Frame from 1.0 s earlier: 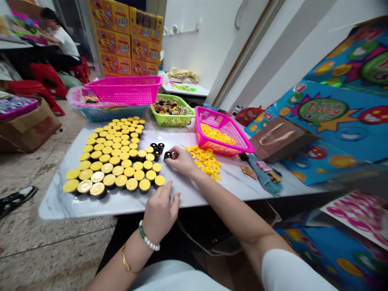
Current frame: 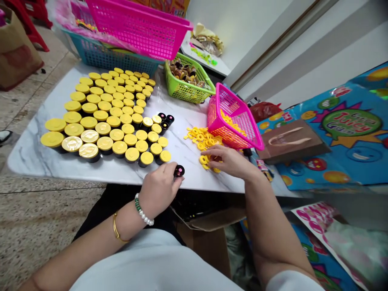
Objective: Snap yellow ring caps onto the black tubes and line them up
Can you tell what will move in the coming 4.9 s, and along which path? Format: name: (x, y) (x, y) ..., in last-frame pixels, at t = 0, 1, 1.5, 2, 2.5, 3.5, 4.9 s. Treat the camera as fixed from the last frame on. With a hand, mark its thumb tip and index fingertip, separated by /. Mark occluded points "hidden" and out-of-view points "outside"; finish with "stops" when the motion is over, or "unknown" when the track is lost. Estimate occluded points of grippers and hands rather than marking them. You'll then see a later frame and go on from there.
black tube: (179, 171) (178, 172) (178, 174) (178, 172) (178, 172) (170, 155) (170, 155)
black tube: hidden hidden hidden hidden (168, 116) (174, 117) (181, 176)
yellow ring cap: (206, 159) (180, 173) (177, 173) (179, 170) (180, 170) (172, 152) (172, 152)
right hand: (207, 161)/(201, 156) (182, 173)/(184, 165) (178, 169)/(184, 166) (182, 168)/(185, 167) (175, 170)/(181, 166) (175, 124)/(170, 114) (188, 174)/(190, 170)

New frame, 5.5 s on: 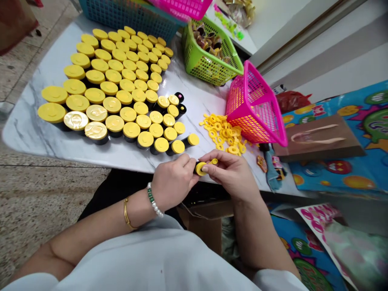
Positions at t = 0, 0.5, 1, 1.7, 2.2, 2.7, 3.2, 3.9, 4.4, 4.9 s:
black tube: (197, 168) (197, 169) (198, 172) (197, 171) (195, 170) (201, 152) (189, 134) stops
black tube: (181, 109) (181, 109) (181, 109) (181, 109) (181, 109) (181, 109) (181, 109) (210, 139) (210, 160) (204, 160)
black tube: (179, 98) (179, 98) (179, 98) (179, 98) (179, 98) (179, 98) (179, 98) (210, 134) (207, 148) (197, 144)
yellow ring cap: (202, 169) (201, 168) (201, 169) (199, 169) (197, 165) (207, 146) (191, 130) stops
left hand: (198, 173)/(194, 167) (198, 174)/(193, 168) (207, 176)/(200, 161) (200, 173)/(195, 169) (198, 172)/(190, 167) (191, 184)/(194, 170) (193, 189)/(194, 179) (194, 186)/(194, 176) (198, 172)/(199, 157) (202, 163)/(197, 154)
right hand: (200, 166)/(201, 163) (199, 163)/(200, 165) (199, 164)/(201, 165) (192, 168)/(199, 166) (193, 167)/(198, 165) (196, 151)/(198, 145) (195, 118)/(183, 92) (196, 144)/(195, 138) (202, 166)/(208, 135) (208, 165)/(209, 131)

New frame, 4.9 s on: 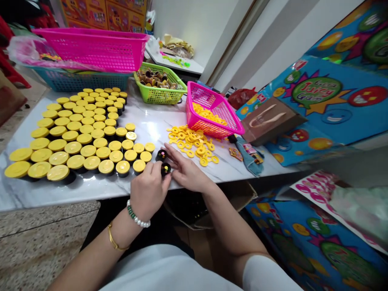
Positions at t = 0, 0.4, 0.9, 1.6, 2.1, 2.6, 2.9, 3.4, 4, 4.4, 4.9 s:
black tube: (165, 169) (169, 177) (168, 177) (167, 178) (165, 179) (164, 180) (164, 182) (163, 183) (163, 189) (156, 187) (151, 177)
yellow ring cap: hidden (204, 160) (187, 175) (167, 176) (168, 178) (167, 178) (166, 180) (164, 180) (165, 184) (157, 182) (151, 172)
left hand: (168, 173)/(163, 165) (172, 182)/(167, 175) (171, 183)/(166, 176) (170, 183)/(166, 179) (172, 183)/(166, 178) (172, 185)/(165, 181) (172, 183)/(167, 178) (171, 185)/(164, 182) (170, 187)/(165, 181) (160, 189)/(160, 186) (165, 184)/(161, 175)
right hand: (174, 172)/(164, 144) (197, 160)/(205, 160) (186, 173)/(188, 170) (164, 167)/(176, 170) (171, 169)/(175, 171) (166, 169)/(173, 172) (163, 169)/(173, 173) (158, 176)/(168, 175) (162, 182)/(169, 177) (154, 174)/(162, 176) (186, 154)/(188, 151)

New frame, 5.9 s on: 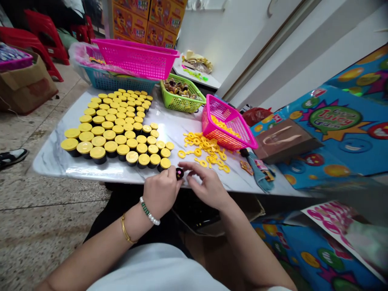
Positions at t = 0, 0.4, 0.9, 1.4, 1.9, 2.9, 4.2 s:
black tube: (179, 173) (181, 178) (181, 178) (182, 180) (182, 181) (180, 179) (180, 186)
yellow ring cap: hidden (186, 169) (190, 184) (181, 178) (180, 177) (182, 176) (181, 182)
left hand: (179, 179)/(173, 171) (183, 185)/(173, 181) (182, 186)/(174, 181) (184, 185)/(174, 184) (183, 184)/(174, 183) (185, 185)/(178, 175) (181, 185)/(180, 179)
right hand: (188, 174)/(179, 160) (187, 187)/(184, 170) (190, 182)/(190, 187) (177, 181)/(185, 176) (177, 175)/(185, 174) (179, 173)/(183, 176) (177, 180)/(183, 179)

